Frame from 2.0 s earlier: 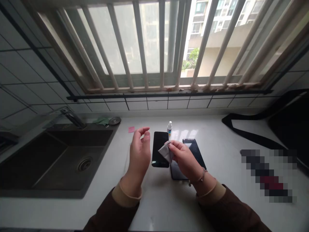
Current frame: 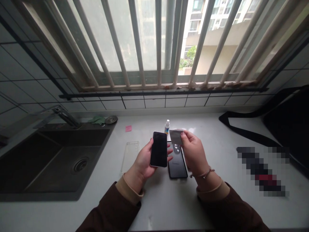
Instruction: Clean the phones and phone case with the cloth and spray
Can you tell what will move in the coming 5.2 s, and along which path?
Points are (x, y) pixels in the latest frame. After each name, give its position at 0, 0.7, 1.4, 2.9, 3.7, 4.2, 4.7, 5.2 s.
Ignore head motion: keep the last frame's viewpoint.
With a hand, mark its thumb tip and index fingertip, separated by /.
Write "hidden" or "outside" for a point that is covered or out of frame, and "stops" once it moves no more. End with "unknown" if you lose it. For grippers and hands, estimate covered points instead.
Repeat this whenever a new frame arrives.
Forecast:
pink smartphone with black screen: (159, 150) (152, 145) (158, 151) (161, 153) (136, 137) (166, 159) (160, 154) (155, 141)
grey cleaning cloth: (176, 137) (150, 163) (165, 138) (171, 133) (162, 154) (168, 136) (158, 145) (154, 154)
left hand: (154, 138)/(166, 140) (144, 137)/(157, 137) (155, 139)/(165, 138) (157, 141)/(168, 143) (123, 134)/(137, 126) (165, 145)/(175, 155) (151, 138)/(170, 141) (153, 138)/(158, 140)
right hand: (180, 132)/(175, 131) (159, 167)/(149, 170) (170, 143)/(162, 141) (176, 136)/(171, 134) (165, 144)/(160, 146) (174, 139)/(168, 135) (165, 152)/(156, 150) (161, 161)/(152, 161)

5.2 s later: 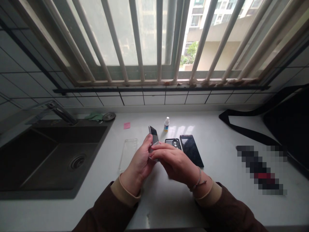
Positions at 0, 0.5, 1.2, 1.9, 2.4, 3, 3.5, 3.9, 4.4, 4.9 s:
pink smartphone with black screen: (154, 139) (148, 140) (147, 137) (143, 135) (144, 136) (144, 136) (156, 142) (155, 144) (167, 158) (148, 141)
grey cleaning cloth: (154, 152) (157, 151) (169, 139) (165, 141) (168, 141) (169, 142) (169, 141) (168, 142) (163, 135) (150, 154)
left hand: (153, 135)/(158, 138) (140, 133)/(153, 132) (142, 130)/(148, 131) (145, 132)/(143, 134) (144, 132)/(145, 134) (145, 132)/(143, 135) (145, 134)/(155, 131) (148, 133)/(155, 130) (163, 142)/(169, 141) (141, 130)/(150, 129)
right hand: (160, 159)/(151, 159) (160, 158)/(153, 161) (173, 136)/(169, 137) (168, 138)/(164, 138) (171, 136)/(168, 138) (174, 134)/(169, 133) (173, 134)/(169, 134) (172, 135)/(167, 134) (170, 144)/(161, 136) (158, 163)/(146, 160)

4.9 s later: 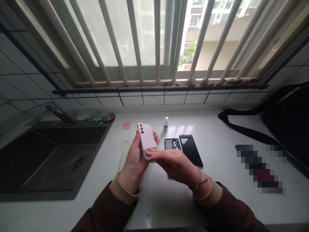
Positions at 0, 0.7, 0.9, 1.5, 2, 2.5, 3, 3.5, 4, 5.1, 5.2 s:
pink smartphone with black screen: (148, 141) (159, 154) (157, 152) (147, 144) (147, 145) (152, 148) (153, 156) stops
grey cleaning cloth: (149, 154) (168, 132) (164, 134) (161, 155) (151, 152) (173, 143) (164, 148) (170, 144) (171, 142) (169, 139) (169, 139)
black-rimmed translucent phone case: (173, 154) (173, 154) (173, 154) (173, 154) (173, 154) (173, 154) (173, 154) (173, 154) (179, 159) stops
left hand: (140, 130)/(150, 129) (157, 138)/(168, 140) (153, 135)/(163, 134) (141, 132)/(154, 132) (141, 132)/(154, 133) (156, 137)/(153, 138) (157, 149)/(147, 145) (157, 147)/(146, 145) (157, 147)/(147, 145) (164, 147)/(162, 149) (163, 146)/(162, 150)
right hand: (157, 163)/(145, 160) (172, 139)/(167, 131) (169, 145)/(160, 136) (168, 146)/(160, 144) (160, 160)/(148, 156) (179, 135)/(171, 133) (168, 146)/(162, 143) (173, 143)/(172, 144) (174, 140)/(171, 143) (174, 136)/(169, 138) (173, 136)/(168, 137)

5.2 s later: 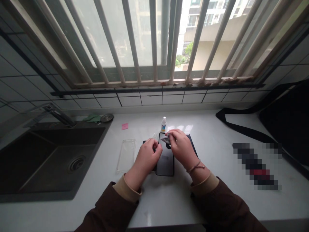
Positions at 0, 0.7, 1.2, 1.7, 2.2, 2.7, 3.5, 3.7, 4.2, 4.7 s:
grey cleaning cloth: (166, 139) (175, 135) (159, 136) (155, 138) (152, 145) (144, 162) (149, 148) (146, 157) (150, 159) (152, 147)
black-rimmed translucent phone case: (166, 155) (158, 152) (159, 156) (159, 155) (156, 151) (147, 146) (152, 150) (147, 149) (145, 146) (150, 147)
left hand: (160, 145)/(159, 149) (152, 137)/(166, 139) (156, 139)/(168, 137) (153, 138)/(164, 134) (149, 136)/(162, 137) (137, 133)/(150, 132) (146, 135)/(159, 136) (139, 134)/(152, 134) (135, 133)/(149, 131) (140, 133)/(154, 132)
right hand: (170, 135)/(166, 136) (176, 129)/(174, 130) (164, 142)/(157, 137) (159, 146)/(153, 142) (156, 151)/(150, 151) (151, 165)/(146, 165) (154, 154)/(146, 153) (152, 162)/(144, 162) (156, 163)/(148, 165) (158, 152)/(150, 149)

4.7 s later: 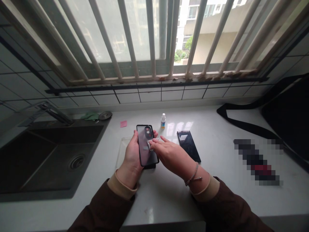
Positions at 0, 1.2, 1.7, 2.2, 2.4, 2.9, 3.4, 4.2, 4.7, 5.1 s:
grey cleaning cloth: (151, 144) (143, 156) (144, 153) (148, 146) (146, 156) (167, 148) (161, 149) (148, 159) (168, 141) (164, 137)
black-rimmed translucent phone case: (147, 146) (138, 139) (139, 141) (145, 145) (141, 142) (149, 146) (154, 149) (144, 144) (156, 150) (154, 147)
left hand: (139, 130)/(153, 129) (126, 131)/(141, 128) (127, 131)/(142, 128) (134, 132)/(150, 130) (129, 131)/(144, 128) (139, 131)/(153, 129) (147, 133)/(161, 132) (133, 131)/(147, 130) (155, 134)/(153, 133) (146, 133)/(152, 130)
right hand: (158, 150)/(149, 147) (149, 160)/(141, 159) (150, 160)/(143, 159) (154, 153)/(146, 152) (153, 156)/(148, 156) (164, 139)/(163, 142) (162, 142)/(160, 146) (156, 159)/(151, 161) (169, 131)/(167, 133) (165, 135)/(161, 137)

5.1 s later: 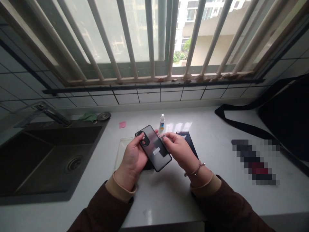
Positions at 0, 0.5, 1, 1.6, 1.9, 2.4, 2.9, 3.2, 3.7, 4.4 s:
grey cleaning cloth: (163, 138) (162, 131) (149, 142) (147, 153) (163, 137) (148, 150) (156, 143) (148, 144) (169, 129) (141, 169)
black-rimmed translucent phone case: (153, 148) (159, 168) (157, 164) (153, 158) (155, 162) (152, 158) (153, 160) (154, 161) (155, 163) (144, 154)
left hand: (145, 133)/(151, 130) (148, 135)/(167, 140) (143, 134)/(160, 136) (136, 133)/(155, 134) (142, 132)/(160, 137) (136, 133)/(154, 135) (138, 132)/(156, 136) (140, 133)/(158, 136) (143, 133)/(161, 138) (130, 133)/(147, 133)
right hand: (163, 136)/(160, 138) (167, 136)/(161, 131) (155, 149)/(144, 146) (155, 154)/(147, 155) (168, 134)/(162, 131) (154, 157)/(145, 158) (164, 140)/(156, 137) (155, 152)/(146, 151) (173, 131)/(167, 127) (150, 173)/(142, 177)

